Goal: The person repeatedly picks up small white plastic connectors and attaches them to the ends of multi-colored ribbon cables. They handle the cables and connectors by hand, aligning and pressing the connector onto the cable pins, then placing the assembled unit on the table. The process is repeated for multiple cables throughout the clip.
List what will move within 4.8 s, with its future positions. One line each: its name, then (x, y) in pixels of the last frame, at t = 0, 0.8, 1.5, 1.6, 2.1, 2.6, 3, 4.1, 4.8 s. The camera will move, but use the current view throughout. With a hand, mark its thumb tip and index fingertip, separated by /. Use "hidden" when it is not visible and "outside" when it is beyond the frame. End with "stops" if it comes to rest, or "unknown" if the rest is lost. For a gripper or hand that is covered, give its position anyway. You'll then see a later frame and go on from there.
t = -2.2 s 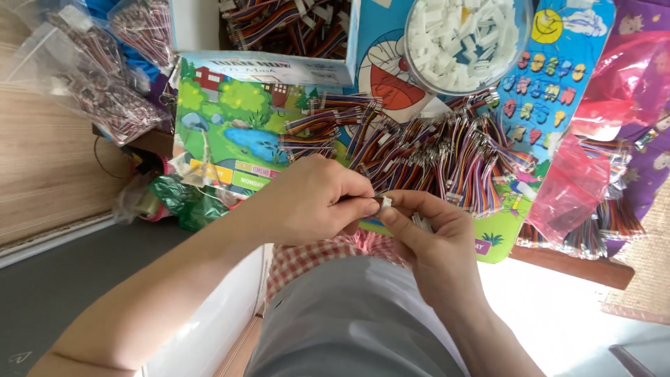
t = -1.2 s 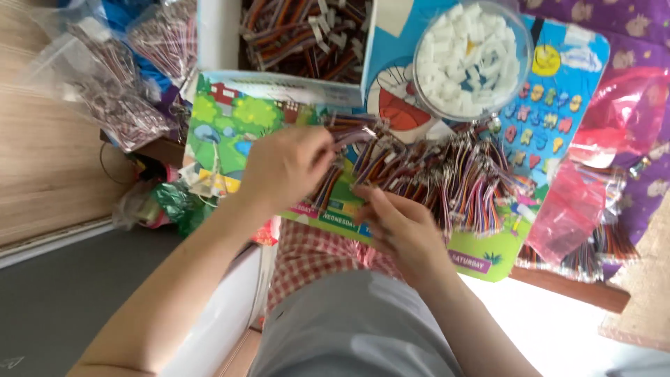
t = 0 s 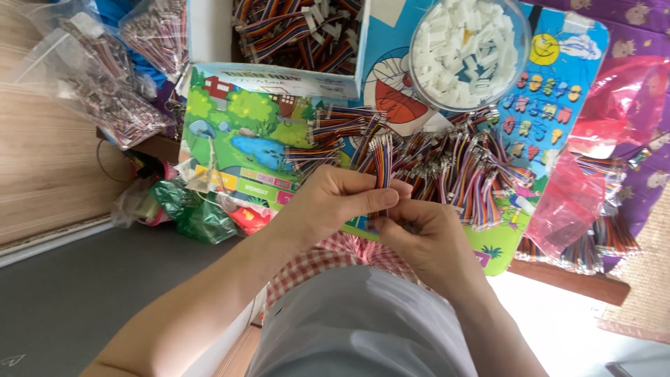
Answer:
multicolored ribbon cable: (383, 173) (381, 205) (382, 220) (383, 222) (387, 241) (362, 243) (380, 237) (376, 227) (381, 231)
small white plastic connector: hidden hidden (396, 214) (396, 217) (392, 231) (400, 237) (398, 234) (394, 224) (396, 224)
left hand: (396, 191)/(405, 188) (399, 205)/(405, 207) (389, 231)/(400, 232) (388, 232)/(399, 233) (385, 249)/(389, 255) (383, 250)/(382, 258) (382, 246)/(387, 249) (387, 218)/(381, 237) (389, 224)/(381, 239)
right hand: (377, 229)/(374, 238) (410, 179)/(398, 172) (402, 213)/(398, 195) (399, 221)/(392, 207) (395, 246)/(386, 230) (409, 245)/(398, 228) (406, 242)/(397, 225) (395, 232)/(394, 222) (398, 232)/(398, 217)

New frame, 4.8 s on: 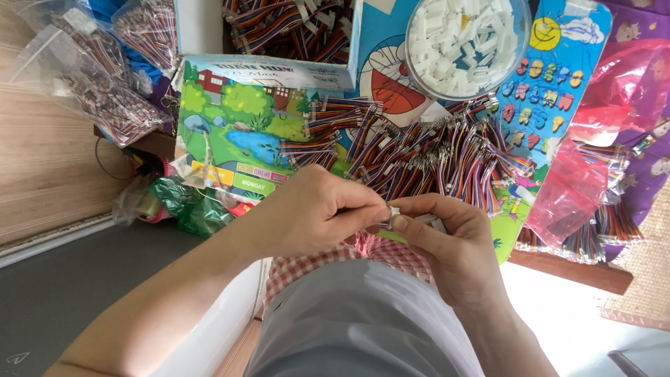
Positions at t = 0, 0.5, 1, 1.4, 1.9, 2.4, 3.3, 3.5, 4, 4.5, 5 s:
multicolored ribbon cable: hidden (304, 147) (304, 147) (303, 146) (363, 157) (371, 172) (363, 214) (366, 239) (384, 213) (389, 221) (397, 236)
left hand: (384, 216)/(378, 232) (375, 215)/(344, 229) unknown
right hand: (395, 224)/(395, 209) (383, 222)/(381, 214) (437, 177)/(415, 190) (431, 176)/(412, 182) (366, 175)/(346, 188) (383, 202)/(369, 227) (405, 221)/(408, 231) (395, 198)/(386, 185) (411, 185)/(396, 178) (418, 209)/(417, 200) (405, 231)/(386, 225)

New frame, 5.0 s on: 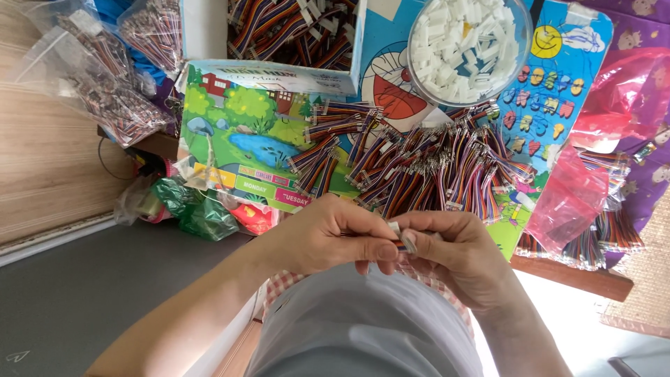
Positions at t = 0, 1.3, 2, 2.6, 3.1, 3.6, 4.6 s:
multicolored ribbon cable: (396, 243) (379, 233) (371, 221) (376, 225) (377, 228) (378, 223) (373, 217)
small white plastic connector: (396, 228) (394, 234) (395, 219) (395, 222) (391, 218) (389, 225) (380, 224)
left hand: (393, 251)/(399, 261) (382, 244)/(370, 254) (380, 205)/(369, 230) (386, 213)/(368, 232) (389, 218)/(369, 237) (380, 228)/(354, 245) (374, 229)/(343, 238)
right hand: (403, 237)/(385, 231) (399, 238)/(395, 227) (398, 223)/(396, 209) (399, 225)/(397, 216) (395, 228)/(394, 218) (389, 231)/(389, 222) (378, 233)/(379, 225)

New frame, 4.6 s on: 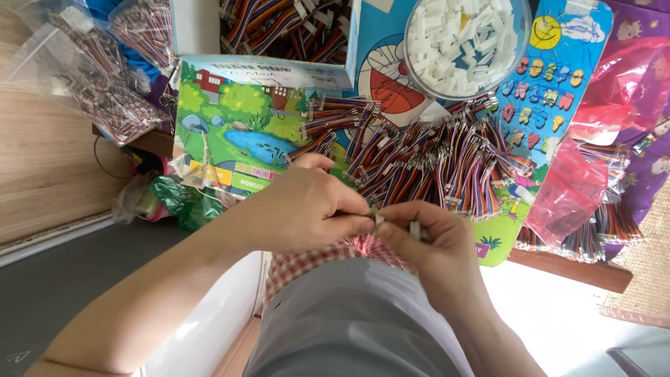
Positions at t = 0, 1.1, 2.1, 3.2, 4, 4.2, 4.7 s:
multicolored ribbon cable: hidden (323, 176) (331, 170) (349, 190) (365, 207) (379, 221) (386, 244)
small white plastic connector: hidden hidden hidden hidden (407, 205) (406, 213) (395, 228)
left hand: (372, 227)/(341, 236) outside (331, 182)/(323, 186) (355, 179)/(375, 176) (378, 211)/(384, 221) (379, 232)/(392, 232) (385, 252)/(390, 259)
right hand: (376, 231)/(378, 223) (436, 185)/(416, 185) (355, 213)/(342, 203) (364, 233)/(354, 234) (421, 207)/(393, 164) (404, 225)/(393, 197) (401, 234)/(390, 220)

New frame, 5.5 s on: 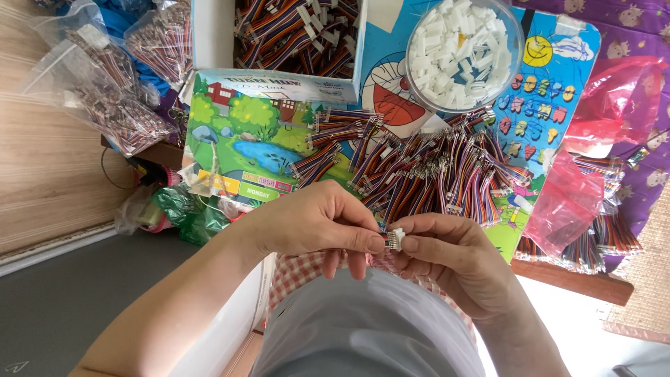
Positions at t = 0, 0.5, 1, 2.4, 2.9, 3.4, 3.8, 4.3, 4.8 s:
multicolored ribbon cable: (381, 241) (379, 245) (376, 245) (307, 16) hidden hidden hidden hidden hidden
multicolored ribbon cable: hidden hidden hidden (313, 180) (319, 175) (334, 173) (354, 189) (378, 211) (374, 225)
small white plastic connector: (398, 239) (396, 242) (392, 244) (318, 11) hidden hidden hidden hidden hidden
left hand: (384, 247)/(379, 263) (382, 250)/(375, 264) (379, 256)/(370, 264) (306, 60)/(318, 39) (302, 199)/(295, 191) (328, 204)/(324, 206) (368, 201)/(379, 199) (390, 227)/(393, 237) (380, 234)/(388, 238)
right hand: (406, 244)/(396, 228) (406, 251)/(394, 230) (401, 250)/(390, 234) (425, 201)/(413, 193) (405, 202)/(395, 200) (358, 217)/(349, 210) (357, 229)/(357, 241) (391, 205)/(378, 203) (397, 226)/(384, 204)

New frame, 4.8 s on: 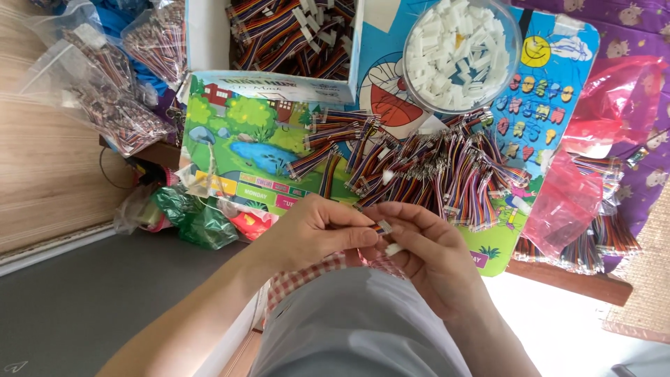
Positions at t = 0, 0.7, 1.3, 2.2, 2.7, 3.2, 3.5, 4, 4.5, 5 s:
multicolored ribbon cable: (371, 228) (366, 228) (361, 221) (378, 172) (379, 187) (379, 215) (383, 225) (384, 234) (382, 232) (379, 228)
small white plastic connector: hidden hidden hidden hidden (396, 185) (382, 203) (383, 210) (395, 221) (400, 233) (394, 228)
handful of white plastic connectors: hidden hidden hidden (422, 174) (410, 223) (424, 241) (430, 214) (437, 220) (446, 230) (433, 226)
left hand: (377, 238)/(385, 242) (373, 241)/(380, 247) (370, 232)/(375, 239) (383, 184)/(391, 187) (389, 197)/(398, 199) (380, 225)/(384, 232) (390, 230)/(392, 242) (389, 243)/(397, 249) (386, 243)/(386, 252) (378, 239)/(386, 246)
right hand: (395, 229)/(381, 207) (418, 60)/(436, 41) (424, 67)/(430, 81) (411, 144)/(397, 141) (404, 187)/(385, 193) (393, 217)/(383, 208) (391, 224)/(383, 207) (404, 233)/(393, 218) (407, 242)/(400, 224) (400, 235)/(396, 220)

